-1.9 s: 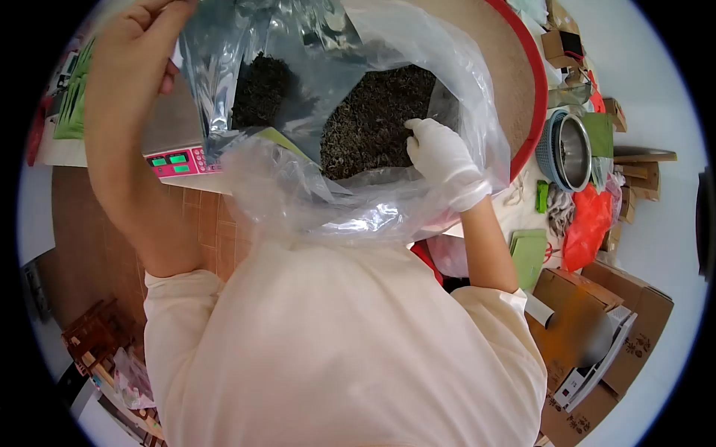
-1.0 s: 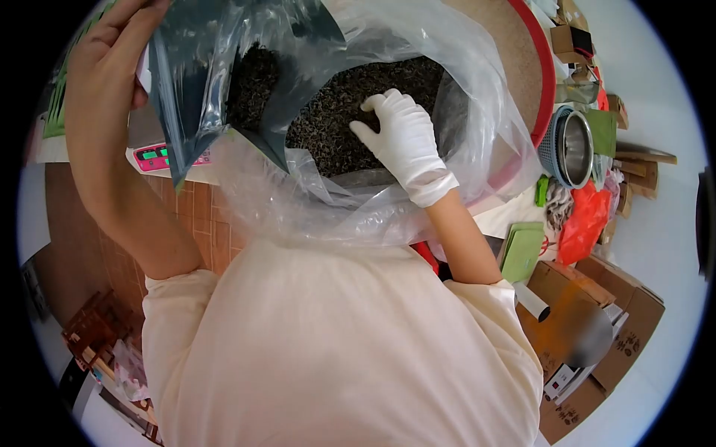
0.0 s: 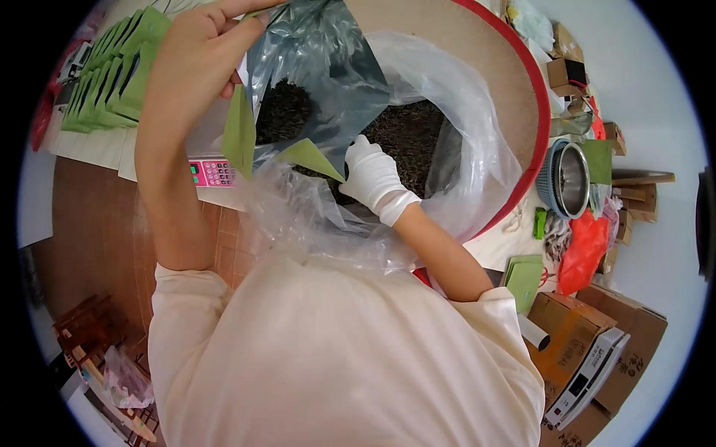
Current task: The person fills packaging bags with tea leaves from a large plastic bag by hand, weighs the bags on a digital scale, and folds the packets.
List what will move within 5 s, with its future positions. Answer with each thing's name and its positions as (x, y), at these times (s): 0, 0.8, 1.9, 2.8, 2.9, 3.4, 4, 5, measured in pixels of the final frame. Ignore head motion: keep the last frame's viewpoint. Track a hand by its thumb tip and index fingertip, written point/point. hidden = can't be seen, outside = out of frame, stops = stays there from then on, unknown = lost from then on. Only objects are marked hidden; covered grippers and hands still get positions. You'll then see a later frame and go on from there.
green foil-lined tea pouch: (300, 103) (302, 117) (295, 102) (292, 92) (293, 92) (304, 91) (317, 93) (323, 82)
left hand: (267, 16)/outside outside/(342, 16) (281, 17)/(306, 11) (242, 21)/(247, 10) (244, 19)/(248, 8) (266, 16)/(273, 4) (293, 13)/(301, 1) (299, 16)/(304, 7)
right hand: (348, 188)/(346, 160) (363, 55)/(354, 35) (399, 184)/(405, 158) (348, 175)/(368, 106) (353, 150)/(380, 96) (360, 126)/(364, 116) (407, 142)/(379, 139) (614, 194)/(618, 192)

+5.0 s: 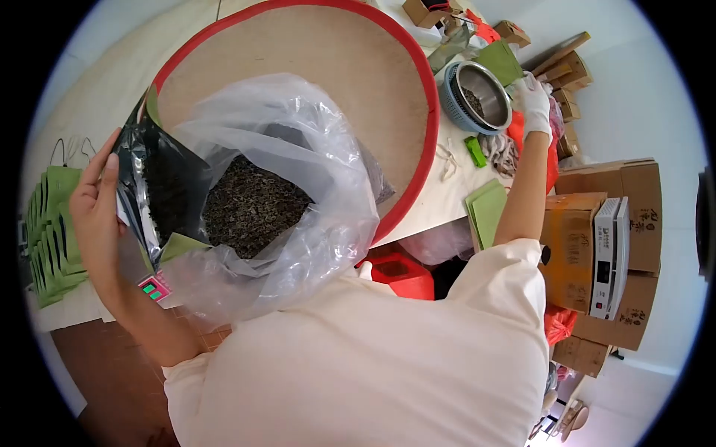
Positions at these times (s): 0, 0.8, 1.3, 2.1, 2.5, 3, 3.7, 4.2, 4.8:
green foil-lined tea pouch: (160, 184) (153, 209) (150, 206) (154, 214) (141, 210) (137, 213) (141, 221) (138, 224) (139, 218)
left hand: (111, 155)/(116, 138) (91, 173)/(94, 153) (102, 166)/(109, 151) (111, 137)/(122, 115) (87, 165)/(97, 144) (72, 183)/(76, 169) (77, 185)/(89, 170) (78, 182)/(90, 163) (101, 162)/(107, 138)
right hand: (522, 83)/(525, 79) (252, 247)/(218, 191) (253, 223)/(237, 207) (126, 198)/(124, 171) (170, 189)/(154, 186) (228, 260)/(204, 234) (263, 206)/(240, 158) (258, 239)/(238, 220) (202, 209)/(182, 197)

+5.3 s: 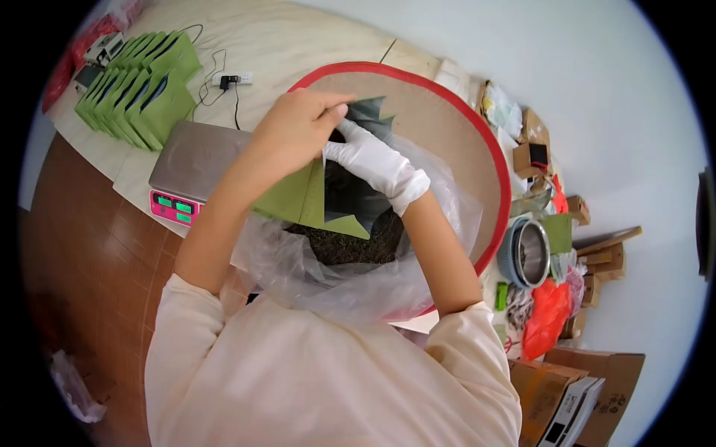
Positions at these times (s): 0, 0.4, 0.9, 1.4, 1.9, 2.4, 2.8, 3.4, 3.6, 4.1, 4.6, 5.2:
green foil-lined tea pouch: (322, 184) (302, 159) (299, 172) (295, 167) (303, 169) (296, 169) (293, 165) (309, 181) (294, 168) (278, 151) (281, 181) (279, 174)
left hand: (341, 110)/(349, 102) (281, 87)/(290, 81) (280, 98)/(291, 91) (277, 93)/(290, 85) (287, 95)/(298, 89) (269, 96)/(276, 85) (291, 99)/(302, 88) (325, 107)/(337, 99) (297, 97)/(311, 87) (243, 85)/(256, 70) (256, 110)/(266, 93) (245, 104)/(252, 87)
right hand: (313, 145)/(320, 118) (381, 229)/(367, 233) (349, 276)/(359, 215) (350, 249)/(364, 191) (312, 262)/(306, 223) (323, 252)/(318, 229) (364, 225)/(354, 212) (310, 143)/(316, 118) (347, 155)/(333, 140) (372, 228)/(373, 223) (365, 256)/(372, 247) (320, 256)/(325, 204)

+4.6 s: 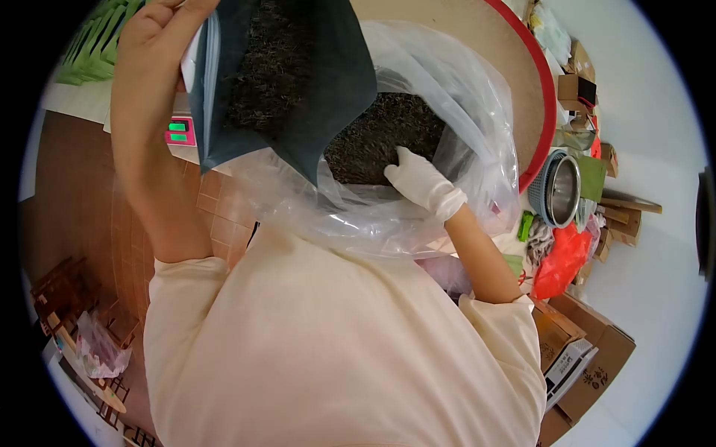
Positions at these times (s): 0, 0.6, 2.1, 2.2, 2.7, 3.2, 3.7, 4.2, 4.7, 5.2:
green foil-lined tea pouch: (277, 78) (276, 70) (305, 75) (302, 78) (305, 46) (295, 60) (290, 61) (313, 71) (264, 32) (181, 53)
left hand: outside outside outside outside outside outside outside outside outside (136, 40)/(131, 41)
right hand: (394, 171)/(401, 159) (338, 171)/(346, 105) (420, 77)/(373, 33) (353, 38)/(330, 16) (440, 151)/(417, 141) (318, 174)/(323, 106) (343, 166)/(333, 149) (437, 102)/(411, 65) (471, 28)/outside (371, 165)/(357, 144)

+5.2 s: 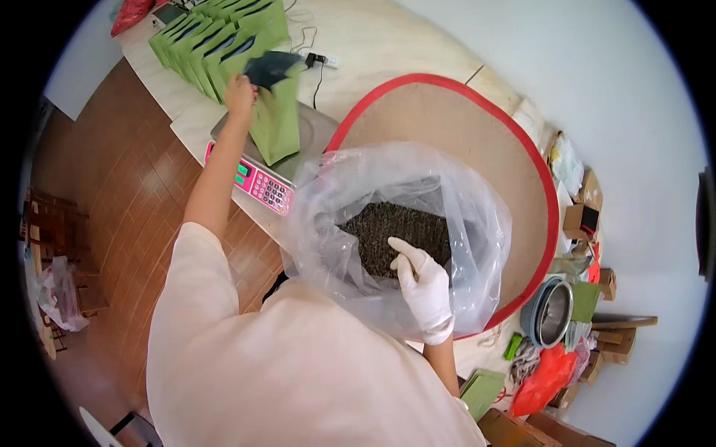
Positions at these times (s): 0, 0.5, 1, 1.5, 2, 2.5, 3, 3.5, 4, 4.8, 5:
green foil-lined tea pouch: (274, 110) (267, 114) (267, 114) (267, 114) (267, 114) (267, 114) (267, 114) (269, 114) (274, 132) (323, 155) (294, 122)
left hand: (246, 74)/(239, 71) (283, 145)/(279, 137) (319, 166)/(320, 171) (323, 170)/(324, 165) (328, 181)/(331, 174) (319, 167)/(321, 162) (208, 61)/(187, 64) (226, 91)/(224, 99) (232, 32)/(239, 22) (318, 80)/(332, 70) (268, 46)/(278, 39)
right hand: (401, 259)/(396, 241) (387, 254)/(381, 238) (346, 190)/(346, 180) (327, 169)/(335, 169) (337, 170)/(343, 170) (398, 233)/(403, 223) (365, 280)/(391, 231) (378, 252)/(377, 231) (426, 229)/(413, 217) (402, 126)/(381, 111) (435, 213)/(412, 227)

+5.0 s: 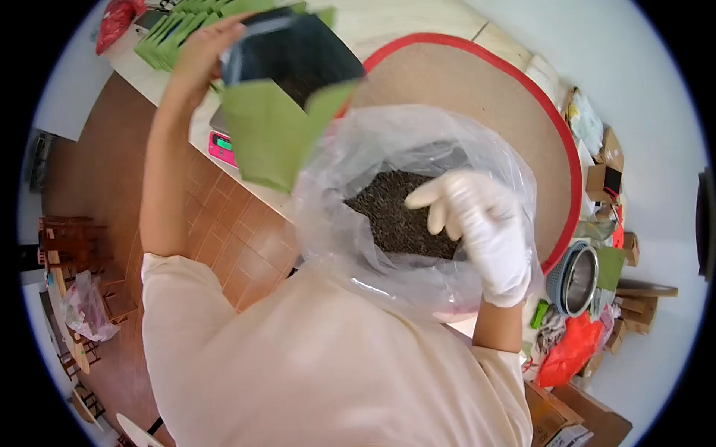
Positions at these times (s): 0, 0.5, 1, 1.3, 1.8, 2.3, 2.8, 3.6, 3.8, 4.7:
green foil-lined tea pouch: (285, 98) (264, 87) stops
left hand: (239, 26)/(251, 17) (224, 65)/(226, 69) (259, 171)/(260, 165) (313, 204)/(313, 195) (331, 219)/(328, 202) (332, 228)/(330, 211) (337, 221)/(338, 204) (301, 190)/(306, 186) (280, 178)/(286, 175) (288, 182)/(292, 181)
right hand: (444, 184)/(419, 201) (434, 234)/(435, 232) (408, 227)/(419, 241) (412, 228)/(416, 231) (360, 229)/(374, 179) (389, 201)/(388, 185) (424, 188)/(403, 201) (223, 14)/(217, 34) (217, 42)/(228, 55) (296, 16)/(293, 26)

